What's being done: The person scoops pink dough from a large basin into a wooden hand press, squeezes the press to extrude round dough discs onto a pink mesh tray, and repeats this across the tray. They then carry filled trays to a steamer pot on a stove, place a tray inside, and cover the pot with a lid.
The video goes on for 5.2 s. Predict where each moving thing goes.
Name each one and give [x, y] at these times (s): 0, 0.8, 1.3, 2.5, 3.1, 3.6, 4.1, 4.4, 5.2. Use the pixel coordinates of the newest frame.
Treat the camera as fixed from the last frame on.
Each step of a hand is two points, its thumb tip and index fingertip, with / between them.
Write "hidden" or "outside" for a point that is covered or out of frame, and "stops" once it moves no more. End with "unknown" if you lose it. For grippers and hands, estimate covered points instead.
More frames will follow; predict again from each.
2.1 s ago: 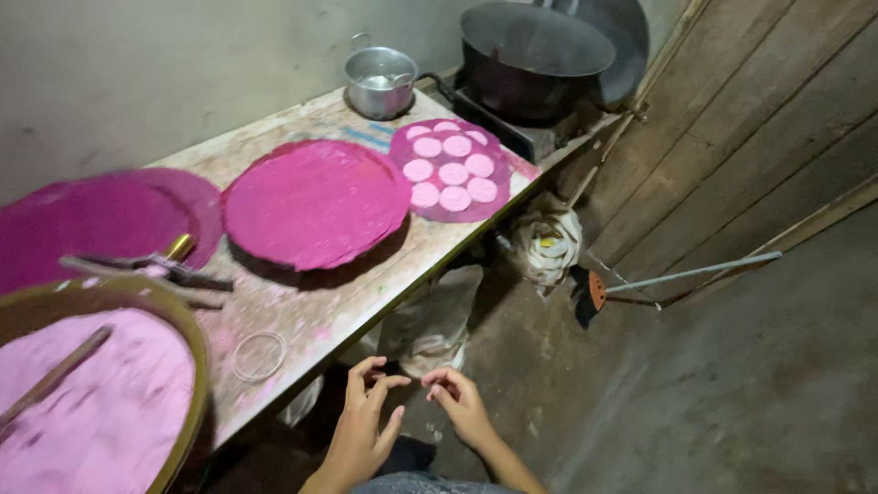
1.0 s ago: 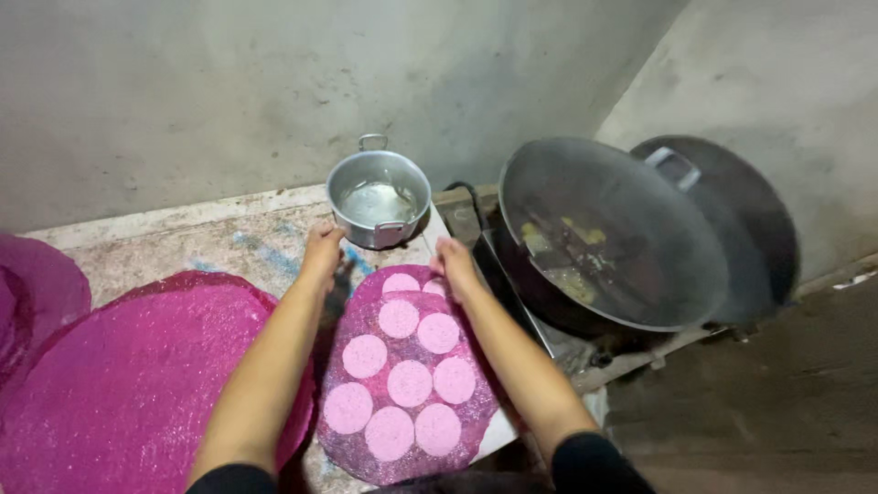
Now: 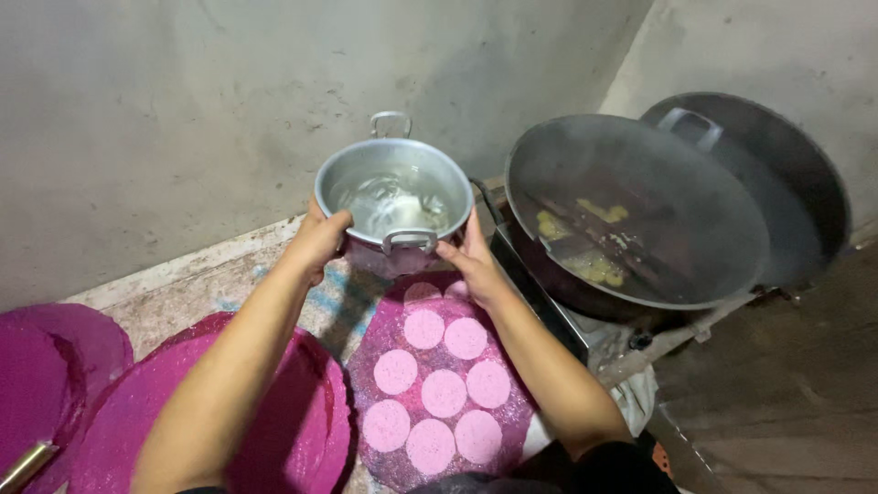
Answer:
small aluminium pot: [394, 200] [687, 260] [741, 259] [789, 267] [722, 251] [415, 164] [410, 189] stops
left hand: [350, 220]/[339, 185] [606, 230]/[616, 234] [538, 257]/[539, 224] [439, 372]/[446, 341] [385, 423]/[391, 388] [312, 478]/[317, 441] outside outside outside
right hand: [438, 243]/[465, 191] [749, 283]/[807, 262] [758, 252]/[826, 234] [751, 266]/[786, 223] [651, 254]/[672, 212] [448, 164]/[448, 139] [405, 214]/[401, 207] [380, 241]/[383, 207] [398, 227]/[402, 218]

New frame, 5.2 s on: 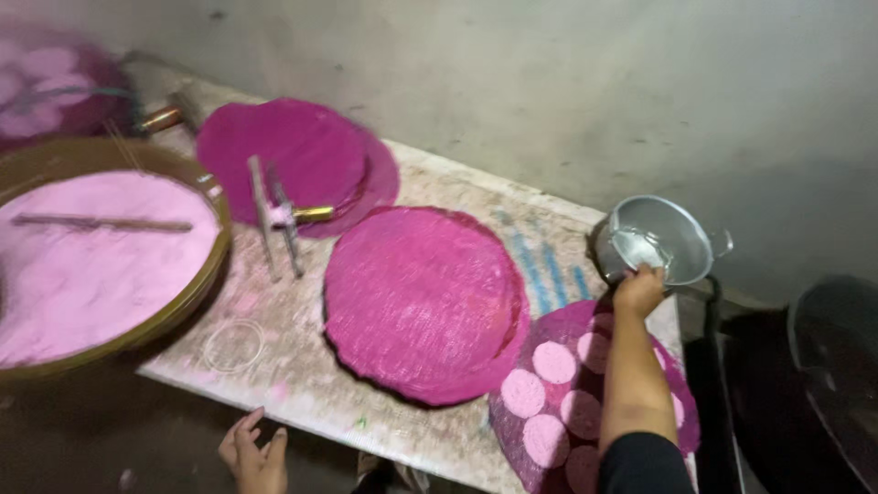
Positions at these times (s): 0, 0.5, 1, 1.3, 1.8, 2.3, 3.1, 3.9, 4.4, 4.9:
small aluminium pot: [653, 246] [339, 340] [394, 493] hidden hidden hidden hidden hidden hidden hidden
bright pink mesh tray stack: [425, 305] [425, 305] [425, 305] [425, 305] [425, 305] [425, 305] [425, 305] [497, 280] [535, 320] [397, 345]
left hand: [285, 425]/[261, 404] outside outside outside [305, 388]/[291, 364] [308, 349]/[298, 323] [319, 318]/[313, 306] [386, 293]/[388, 276] [386, 305]/[399, 279] [271, 338]/[279, 324]
right hand: [627, 263]/[636, 260] [429, 423]/[420, 417] outside outside/[437, 493] [414, 409]/[403, 398] [322, 403]/[318, 387] [458, 454]/[459, 438] [548, 417]/[545, 413] [568, 454]/[564, 441] [465, 437]/[459, 426]

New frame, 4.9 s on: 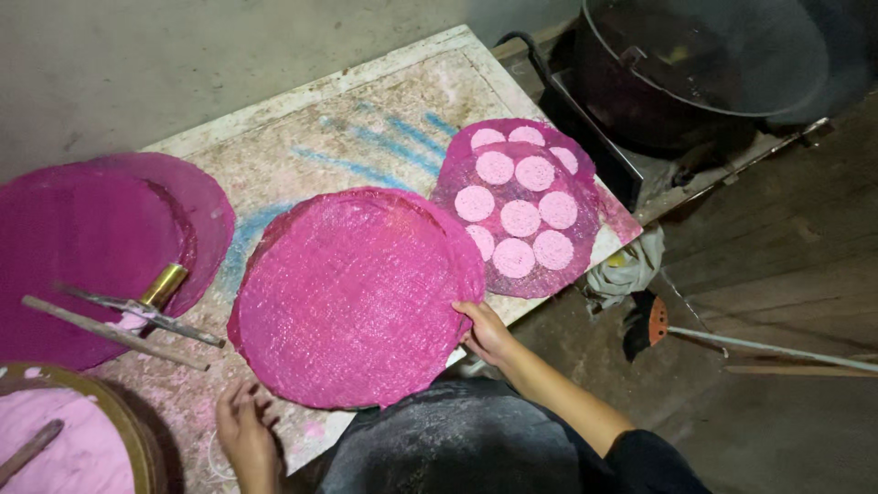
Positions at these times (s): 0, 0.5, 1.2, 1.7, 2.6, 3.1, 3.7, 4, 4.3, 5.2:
bright pink mesh tray stack: [357, 298] [359, 304] [359, 304] [359, 304] [359, 304] [359, 304] [368, 278] [354, 273] stops
thin white ring mold: [237, 445] [237, 445] [373, 391] [349, 342] [357, 343] stops
wooden hand press with brass barrel: [134, 318] [134, 318] [134, 318] [134, 318] [107, 235] [512, 231] [515, 246] [409, 332] [370, 316] [337, 307]
left hand: [252, 394]/[244, 379] [238, 426]/[232, 419] outside/[338, 479] outside outside [305, 342]/[279, 325] [303, 343]/[246, 355] [229, 334]/[282, 270] [219, 310]/[257, 305] [184, 321]/[233, 316]
right hand: [458, 302]/[447, 299] [489, 309]/[487, 295] [407, 403]/[402, 396] [297, 360]/[278, 341] [173, 281]/[191, 280] [555, 288]/[516, 275] [567, 290]/[524, 285] [482, 315]/[478, 347] [419, 282]/[468, 313] [377, 298]/[404, 293]

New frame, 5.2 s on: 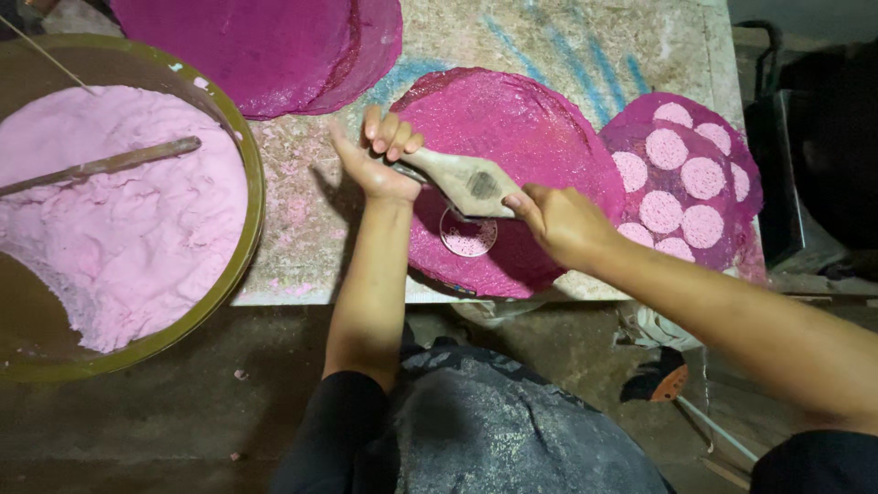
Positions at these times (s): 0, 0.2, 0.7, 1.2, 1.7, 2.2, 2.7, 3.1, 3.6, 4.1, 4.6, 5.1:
wooden hand press with brass barrel: [469, 185] [463, 201] [519, 238] [524, 456] [188, 399] outside outside outside [56, 265] [325, 184] [422, 152] [478, 164]
flat wooden dough stick: [100, 166] [100, 166] [100, 166] [100, 166] [100, 166] [99, 135] [126, 189] [147, 233] [248, 216] [469, 201] [515, 205] [559, 217]
left hand: [327, 117]/[369, 139] [326, 135]/[367, 156] [550, 279]/[558, 219] [457, 408]/[473, 384] [196, 447]/[246, 383] outside outside outside [136, 262]/[34, 202] [355, 201]/[342, 177] [443, 169]/[398, 93] [475, 166]/[477, 106]
right hand: [510, 198]/[525, 211] [506, 209]/[518, 227] [604, 284]/[621, 240] [611, 426]/[605, 371] [261, 229]/[220, 238] [151, 137]/[138, 120] [70, 171]/[76, 164] [155, 222]/[146, 227] [258, 220]/[234, 204] [516, 235]/[498, 202] [534, 247]/[527, 206] [587, 233]/[577, 223]

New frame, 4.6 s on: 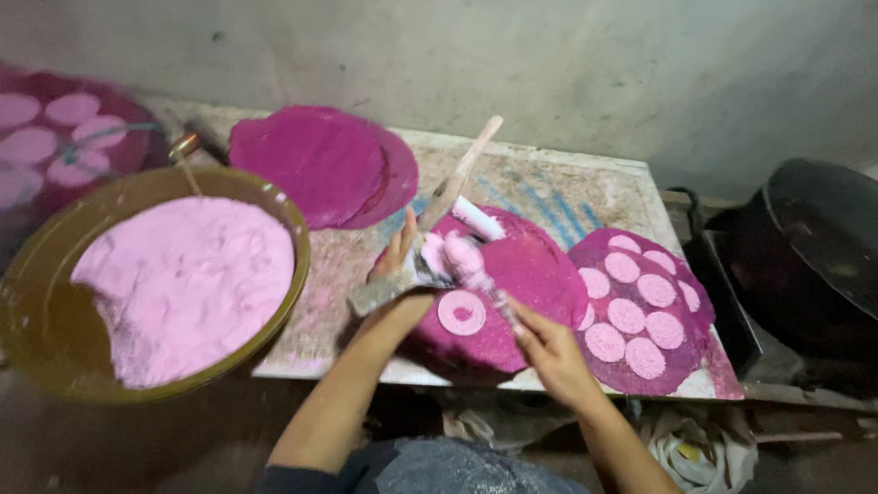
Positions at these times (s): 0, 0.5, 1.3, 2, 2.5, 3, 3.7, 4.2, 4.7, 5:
bright pink mesh tray stack: [487, 288] [487, 288] [487, 288] [487, 288] [487, 288] [487, 288] [487, 288] [487, 288] [471, 292] [471, 276]
wooden hand press with brass barrel: [425, 250] [466, 263] [462, 281] [416, 237] [437, 230] [189, 222] [378, 303] [451, 318] [670, 331] [677, 332]
flat wooden dough stick: [497, 299] [530, 304] [563, 325] [500, 262] [491, 278] [344, 285] [205, 301] stops
left hand: [440, 267]/[412, 213] [465, 267]/[466, 225] [473, 305]/[483, 282] [455, 259]/[442, 223] [456, 252]/[433, 200] [250, 256]/[239, 244] [386, 328]/[384, 307] [445, 352]/[460, 316] [421, 349]/[424, 339] [444, 344]/[443, 330]
right hand: [513, 330]/[505, 298] [549, 311]/[544, 309] [488, 312]/[490, 302] [528, 296]/[523, 270] [500, 299]/[493, 268] [378, 300]/[346, 270] [433, 314]/[428, 266] [489, 351]/[499, 272] [634, 394]/[630, 356] [648, 388]/[645, 352]

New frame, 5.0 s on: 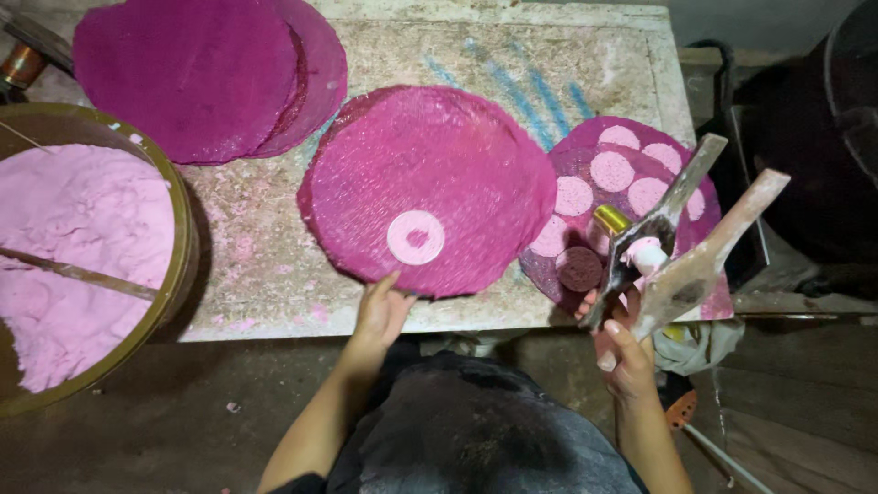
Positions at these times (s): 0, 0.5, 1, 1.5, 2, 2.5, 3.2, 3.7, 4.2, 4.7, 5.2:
thin white ring mold: [416, 237] [416, 237] [416, 237] [416, 237] [442, 233] [385, 210] stops
wooden hand press with brass barrel: [658, 261] [512, 239] [492, 209] [481, 204] [560, 221] [601, 237] [415, 190] [410, 192] [385, 190] [399, 182] [433, 173]
left hand: [396, 275]/[398, 256] [357, 191]/[367, 150] [408, 119]/[427, 113] [406, 113]/[420, 118] [434, 269]/[451, 194] [394, 251]/[388, 167] [292, 110]/[326, 113] [314, 134]/[329, 143] [283, 118]/[306, 130] [301, 115]/[323, 125] [362, 192]/[356, 143]
right hand: [612, 328]/[618, 281] [565, 290]/[517, 284] [553, 242]/[534, 291] [522, 245]/[519, 290] [589, 288]/[545, 245] [622, 305]/[566, 248] [473, 200]/[480, 260] [439, 198]/[468, 246] [419, 203]/[433, 236] [430, 192]/[446, 215] [474, 210]/[457, 218]

